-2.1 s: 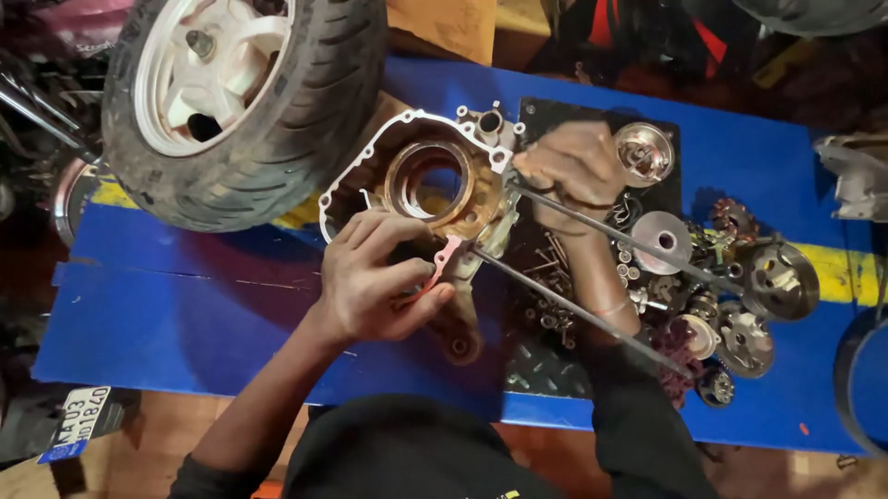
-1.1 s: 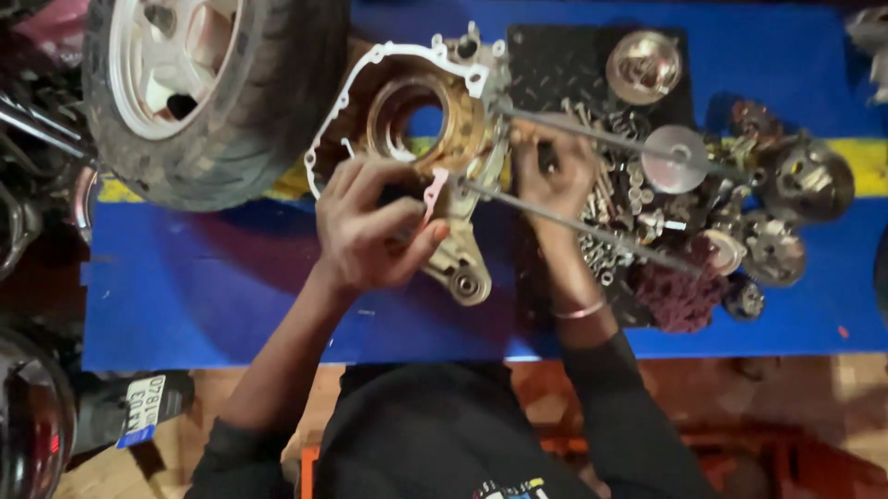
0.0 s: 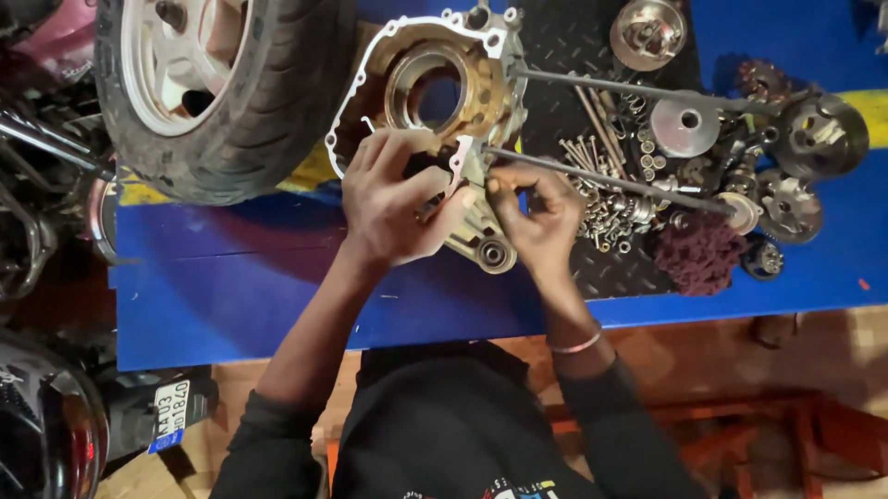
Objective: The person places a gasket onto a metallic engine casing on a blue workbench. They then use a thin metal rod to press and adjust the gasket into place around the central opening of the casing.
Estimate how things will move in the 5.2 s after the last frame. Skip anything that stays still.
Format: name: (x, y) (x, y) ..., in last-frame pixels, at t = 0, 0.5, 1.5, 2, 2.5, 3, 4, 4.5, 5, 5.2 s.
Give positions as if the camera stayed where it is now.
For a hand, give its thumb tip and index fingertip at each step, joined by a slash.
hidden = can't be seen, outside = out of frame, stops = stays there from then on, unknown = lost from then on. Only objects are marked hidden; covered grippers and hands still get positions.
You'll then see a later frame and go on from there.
long metal engine casing with attached scooter wheel: (426, 104) (424, 105) (423, 106) (427, 107) (422, 112) (399, 131) (421, 183) (417, 165) (429, 158) (433, 157)
thin metal scraper blade: (488, 175) (489, 169) (493, 173) (479, 165) (475, 169) (456, 211) hidden hidden (508, 282) (501, 235)
left hand: (467, 192)/(438, 189) (467, 195)/(439, 190) (470, 193)/(439, 191) (468, 193)/(439, 189) (456, 193)/(439, 177) (440, 228)/(405, 164) (447, 264)/(437, 224) (391, 249)/(388, 233) (458, 212)/(451, 208) (459, 204)/(457, 203)
right hand: (498, 178)/(499, 176) (502, 176)/(502, 170) (504, 182)/(513, 179) (491, 177)/(498, 162) (483, 188)/(486, 171) (475, 219)/(475, 208) (473, 251)/(474, 248) (469, 239)/(470, 233) (510, 286)/(517, 281) (507, 247)/(511, 239)

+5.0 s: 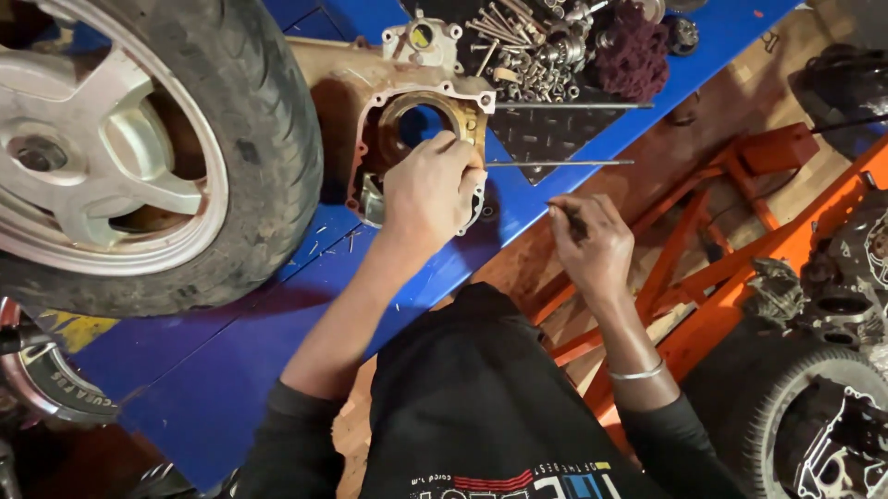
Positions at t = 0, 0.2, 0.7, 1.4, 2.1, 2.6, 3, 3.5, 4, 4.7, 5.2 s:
thin metal scraper blade: (551, 205) (526, 168) (481, 159) (486, 154) (489, 149) (498, 147) (495, 154) (474, 167) (537, 219) (487, 131) (483, 154)
left hand: (481, 172)/(473, 172) (475, 164)/(472, 164) (404, 156)/(404, 150) (414, 165)/(407, 152) (415, 163)/(411, 152) (417, 163)/(413, 152) (418, 162)/(415, 152) (420, 157)/(416, 147) (487, 174)/(478, 171) (449, 156)/(442, 158) (413, 191)/(407, 175)
right hand: (555, 207)/(558, 200) (538, 175)/(538, 166) (493, 155)/(500, 150) (499, 152)/(505, 155) (502, 150)/(502, 138) (505, 154)/(510, 140) (508, 149)/(521, 141) (486, 166)/(494, 173) (545, 223)/(537, 212) (502, 129)/(500, 111) (495, 156)/(496, 157)

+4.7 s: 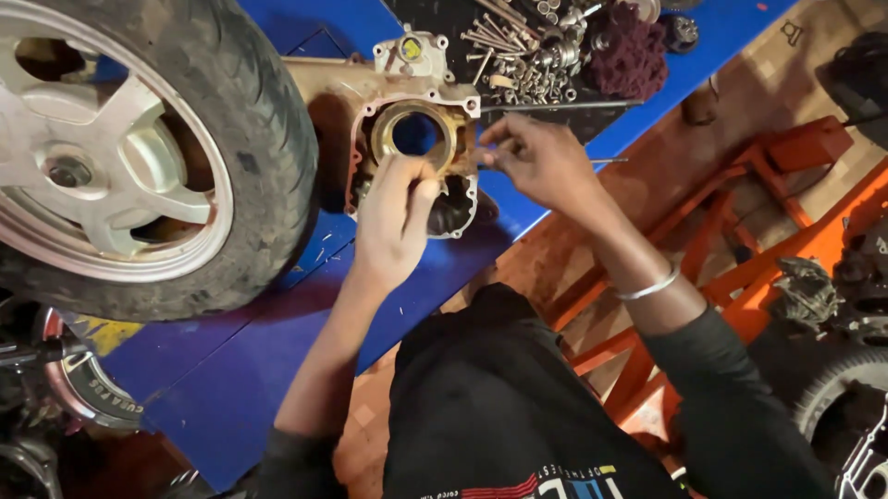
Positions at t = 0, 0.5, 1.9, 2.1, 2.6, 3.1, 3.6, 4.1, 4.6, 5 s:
thin metal scraper blade: (476, 151) (474, 173) (471, 170) (474, 173) (473, 173) (474, 176) (478, 179) (474, 176) stops
left hand: (433, 179)/(427, 180) (402, 212)/(395, 197) (411, 185)/(408, 172) stops
right hand: (490, 148)/(487, 131) (485, 174)/(487, 175) (485, 165)/(482, 161) (488, 158)/(508, 165) (493, 165)/(499, 166) (491, 174)/(497, 188) (488, 173)/(497, 175) (491, 176)/(499, 178) (488, 172)/(497, 177) (480, 174)/(484, 185)

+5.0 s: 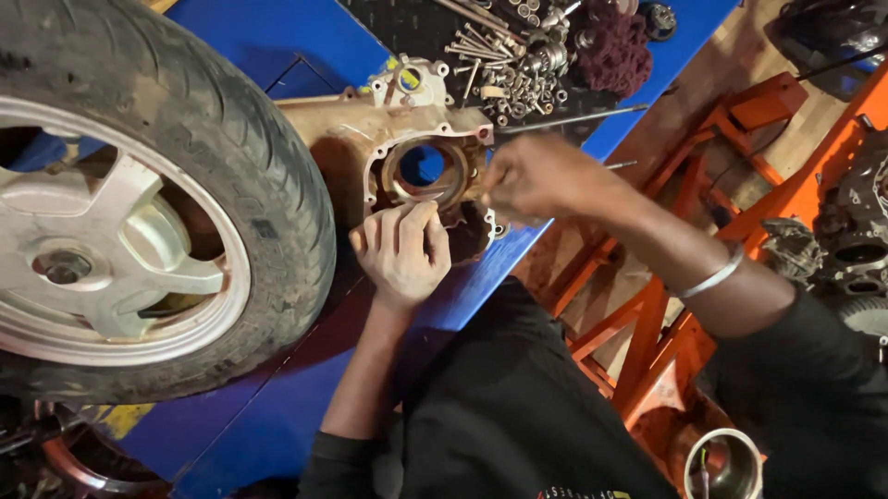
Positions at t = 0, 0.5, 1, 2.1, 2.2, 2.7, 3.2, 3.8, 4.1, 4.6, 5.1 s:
long metal engine casing with attached scooter wheel: (423, 187) (427, 184) (430, 183) (434, 189) (432, 187) (429, 187) (429, 184) (434, 177) (426, 187) (419, 206) (434, 161)
thin metal scraper blade: (483, 198) (511, 207) (500, 231) (495, 188) (508, 139) (493, 154) (502, 208) (510, 227) (513, 235) (519, 250) hidden
left hand: (432, 213)/(429, 202) (432, 212)/(431, 202) (435, 212)/(434, 201) (436, 219)/(435, 208) (436, 217)/(434, 208) (435, 215)/(433, 206) (436, 212)/(436, 204) (462, 212)/(446, 178) (476, 210)/(449, 182) (482, 254)/(474, 210) (505, 207)/(481, 162)
right hand: (493, 195)/(498, 204) (495, 197)/(499, 193) (499, 204)/(498, 207) (507, 202)/(498, 189) (520, 162)/(511, 157) (516, 163)/(505, 146) (518, 226)/(514, 210) (508, 277)/(491, 267) (501, 280)/(499, 271) (529, 255)/(531, 244) (542, 309)/(540, 298)

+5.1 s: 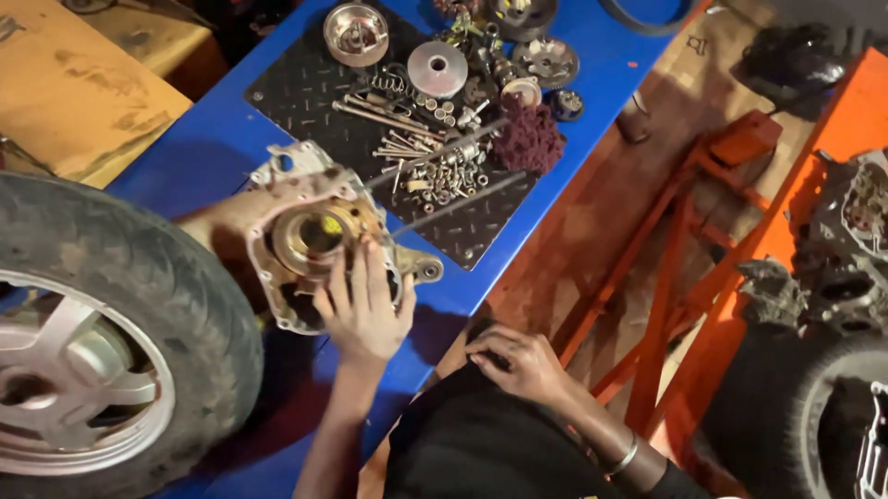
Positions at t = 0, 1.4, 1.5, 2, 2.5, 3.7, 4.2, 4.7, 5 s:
long metal engine casing with attached scooter wheel: (316, 252) (167, 115) (158, 107) (259, 34) stops
small metal crankcase half with two long studs: hidden outside outside outside outside outside outside (523, 240) (465, 267)
right hand: (475, 358)/(471, 348) (564, 325)/(556, 314) (578, 321)/(573, 311) (610, 69)/(620, 63) (557, 23)/outside outside (602, 58)/(629, 4) (603, 298)/(596, 244) (563, 307)/(549, 260)

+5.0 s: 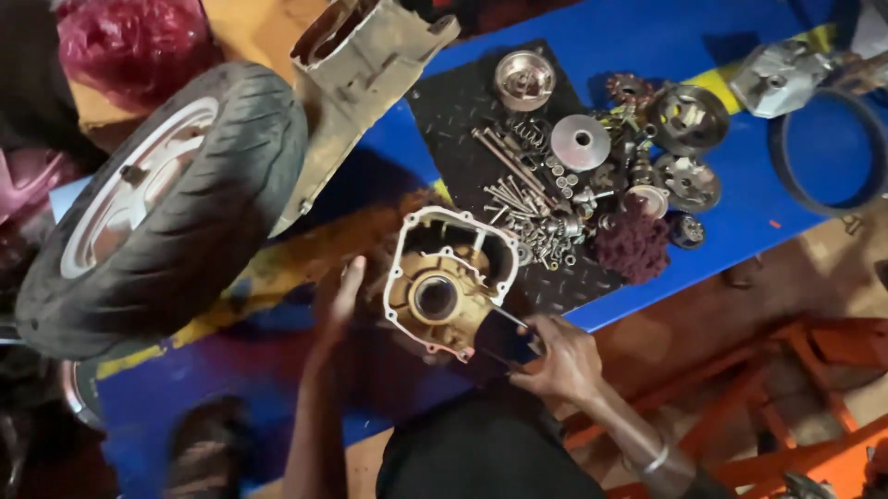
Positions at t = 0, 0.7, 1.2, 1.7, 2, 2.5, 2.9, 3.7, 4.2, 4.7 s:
small metal crankcase half with two long studs: (444, 286) (398, 284) (369, 280) (363, 275) (364, 272) (374, 267) (376, 262) (372, 261) (363, 253) (361, 252)
thin metal scraper blade: hidden hidden (494, 307) (435, 233) (438, 231) (416, 218) (409, 210) (434, 219) (417, 216) (434, 222)
left hand: (363, 264)/(368, 260) (348, 272)/(332, 234) (341, 246)/(335, 210) (337, 246)/(333, 208) (340, 245)/(335, 207) (346, 243)/(339, 204) (349, 237)/(341, 199) (348, 238)/(339, 200) (419, 265)/(396, 218) (407, 266)/(404, 242)
right hand: (516, 378)/(527, 330) (482, 359)/(490, 313) (514, 303)/(517, 290) (464, 236)/(443, 234) (464, 250)/(446, 244) (437, 223)/(432, 207) (436, 224)/(440, 222) (475, 235)/(475, 230) (440, 234)/(440, 225) (460, 240)/(457, 238)

